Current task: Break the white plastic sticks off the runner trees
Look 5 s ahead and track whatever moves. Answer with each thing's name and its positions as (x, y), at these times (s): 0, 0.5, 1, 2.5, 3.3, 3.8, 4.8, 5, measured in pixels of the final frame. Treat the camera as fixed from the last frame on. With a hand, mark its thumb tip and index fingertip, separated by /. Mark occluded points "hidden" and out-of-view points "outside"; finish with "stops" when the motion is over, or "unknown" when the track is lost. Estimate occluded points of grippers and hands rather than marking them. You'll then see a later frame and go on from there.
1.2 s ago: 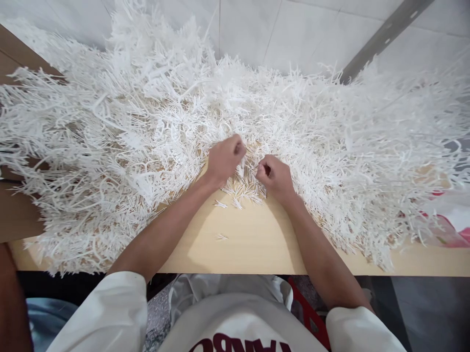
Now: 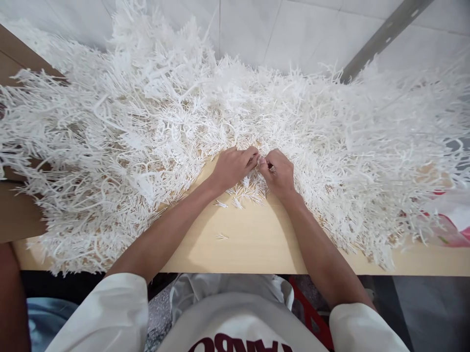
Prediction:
white plastic runner tree: (250, 171) (248, 165) (251, 160) (259, 169) (258, 158) stops
left hand: (257, 154)/(252, 156) (248, 143)/(251, 140) (245, 145)/(256, 139) (258, 152)/(255, 160) (258, 148)/(254, 152) (266, 157)/(254, 155) (257, 156)/(257, 156) (259, 157)/(256, 155)
right hand: (262, 159)/(267, 171) (266, 153)/(263, 156) (271, 151)/(271, 157) (285, 155)/(279, 159) (269, 153)/(267, 148) (269, 154)/(266, 150) (261, 153)/(257, 160) (264, 153)/(259, 162)

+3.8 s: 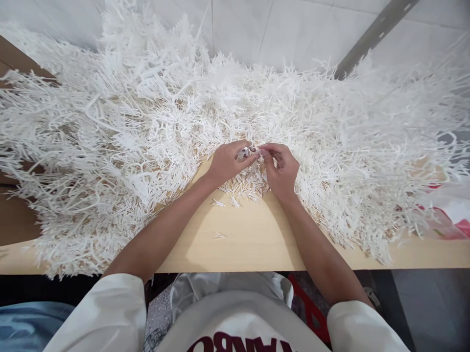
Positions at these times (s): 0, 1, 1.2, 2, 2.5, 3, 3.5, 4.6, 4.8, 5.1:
white plastic runner tree: (253, 154) (251, 155) (250, 155) (255, 159) (250, 154) (249, 154) (248, 154) (239, 145) (252, 153) (250, 156)
left hand: (262, 155)/(250, 153) (253, 154)/(253, 154) (255, 155)/(252, 153) (247, 160)/(250, 159) (243, 151)/(243, 153) (252, 153)/(251, 152) (251, 151)/(250, 151) (245, 143)/(244, 146) (251, 145)/(253, 147) (246, 152)/(253, 155)
right hand: (264, 152)/(262, 148) (256, 151)/(252, 159) (259, 151)/(255, 160) (262, 152)/(261, 162) (260, 158)/(265, 169) (254, 153)/(252, 151) (254, 153)/(251, 150) (255, 167)/(253, 171) (262, 152)/(260, 144) (252, 157)/(253, 151)

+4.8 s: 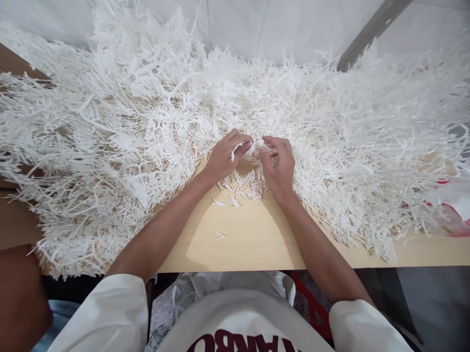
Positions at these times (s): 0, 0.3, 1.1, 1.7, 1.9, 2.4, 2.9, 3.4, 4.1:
white plastic runner tree: (251, 152) (249, 154) (251, 161) (254, 150) (253, 150) (253, 156) (251, 162) (256, 159) (256, 153)
bunch of white plastic sticks: hidden hidden (240, 157) (231, 147) (232, 149) (238, 154) (238, 153) (239, 154) (229, 147)
left hand: (249, 143)/(252, 145) (245, 150)/(252, 153) (257, 153)/(252, 160) (252, 142)/(252, 145) (252, 145)/(252, 146) (257, 150)/(252, 157) (261, 150)/(246, 163) (262, 154)/(255, 159) (252, 142)/(248, 151)
right hand: (261, 149)/(259, 142) (251, 155)/(252, 149) (255, 159)/(258, 171) (267, 147)/(268, 163) (257, 151)/(257, 148) (254, 157)/(253, 158) (254, 160)/(254, 169) (262, 150)/(262, 156) (275, 142)/(269, 139)

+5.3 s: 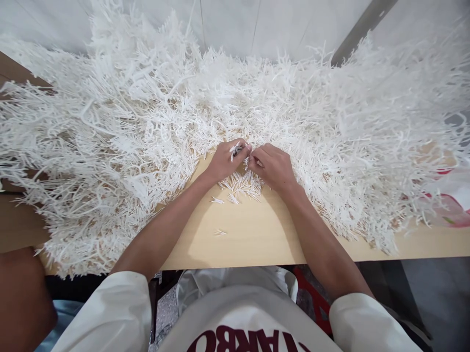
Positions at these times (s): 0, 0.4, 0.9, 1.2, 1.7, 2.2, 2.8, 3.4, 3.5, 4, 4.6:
white plastic runner tree: (248, 159) (246, 157) (249, 158) (246, 159) (242, 150) (246, 154) (244, 149) (248, 152) (247, 155) stops
bunch of white plastic sticks: (235, 150) (232, 148) (238, 153) (233, 148) (220, 141) (228, 145) (222, 143) (231, 148) stops
left hand: (253, 146)/(247, 156) (251, 141)/(242, 154) (256, 149)/(249, 157) (252, 141)/(239, 154) (242, 131)/(239, 142) (251, 139)/(245, 148) (247, 133)/(241, 143) (251, 141)/(246, 149) (252, 142)/(246, 150) (255, 144)/(248, 153) (254, 142)/(244, 155)
right hand: (254, 153)/(255, 163) (253, 153)/(254, 161) (252, 156)/(254, 163) (253, 155)/(255, 166) (256, 146)/(253, 138) (253, 150)/(250, 151) (252, 147)/(251, 148) (251, 154)/(254, 163) (252, 154)/(257, 165) (253, 160)/(256, 164) (254, 163)/(257, 169)

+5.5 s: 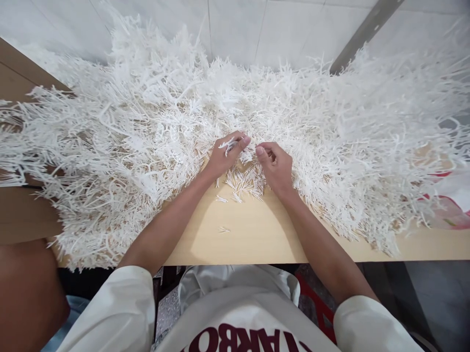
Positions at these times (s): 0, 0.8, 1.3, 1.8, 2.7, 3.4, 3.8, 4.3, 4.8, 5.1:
white plastic runner tree: (248, 153) (235, 147) (237, 140) (235, 135) (239, 139) (238, 133) (237, 136) (238, 139) (224, 130) (230, 135)
bunch of white plastic sticks: (229, 146) (219, 136) (214, 134) (215, 135) (225, 139) (217, 133) (219, 135) (225, 138) (210, 131) (214, 130)
left hand: (251, 138)/(246, 147) (234, 124)/(233, 140) (235, 126)/(232, 128) (237, 128)/(233, 132) (240, 135)/(232, 143) (234, 123)/(232, 130) (237, 128)/(234, 134) (239, 131)/(238, 143) (225, 121)/(226, 137) (230, 121)/(231, 131)
right hand: (253, 148)/(255, 152) (232, 179)/(233, 183) (242, 141)/(244, 149) (242, 129)/(242, 135) (241, 143)/(248, 148) (246, 127)/(246, 128) (240, 134)/(242, 140) (244, 146)/(248, 151) (245, 157)/(253, 159) (242, 142)/(237, 139)

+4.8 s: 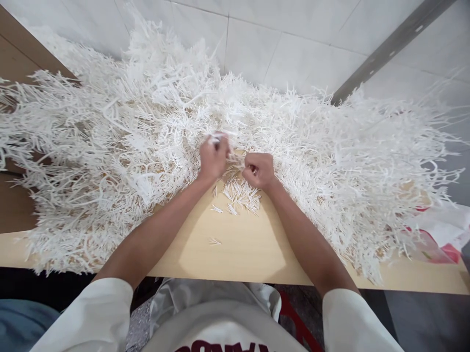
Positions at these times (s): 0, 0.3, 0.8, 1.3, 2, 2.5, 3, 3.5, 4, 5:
white plastic runner tree: (229, 142) (234, 147) (242, 146) (222, 137) (242, 146) (238, 151) (239, 146) (236, 141) (242, 145) (237, 149)
bunch of white plastic sticks: (215, 141) (219, 140) (228, 146) (210, 137) (228, 147) (225, 147) (222, 141) (221, 139) (228, 145) (224, 149)
left hand: (231, 134)/(230, 148) (236, 135)/(235, 143) (246, 144)/(243, 148) (229, 132)/(228, 140) (243, 144)/(242, 148) (238, 141)/(235, 150) (238, 140)/(239, 140) (238, 138)/(236, 142) (244, 144)/(241, 151) (237, 146)/(238, 152)
right hand: (246, 170)/(254, 173) (245, 155)/(240, 152) (244, 147)/(246, 152) (239, 168)/(244, 177) (242, 151)/(252, 164) (243, 152)/(250, 164) (243, 143)/(247, 160) (236, 145)/(235, 144) (244, 148)/(246, 154) (239, 154)/(250, 164)

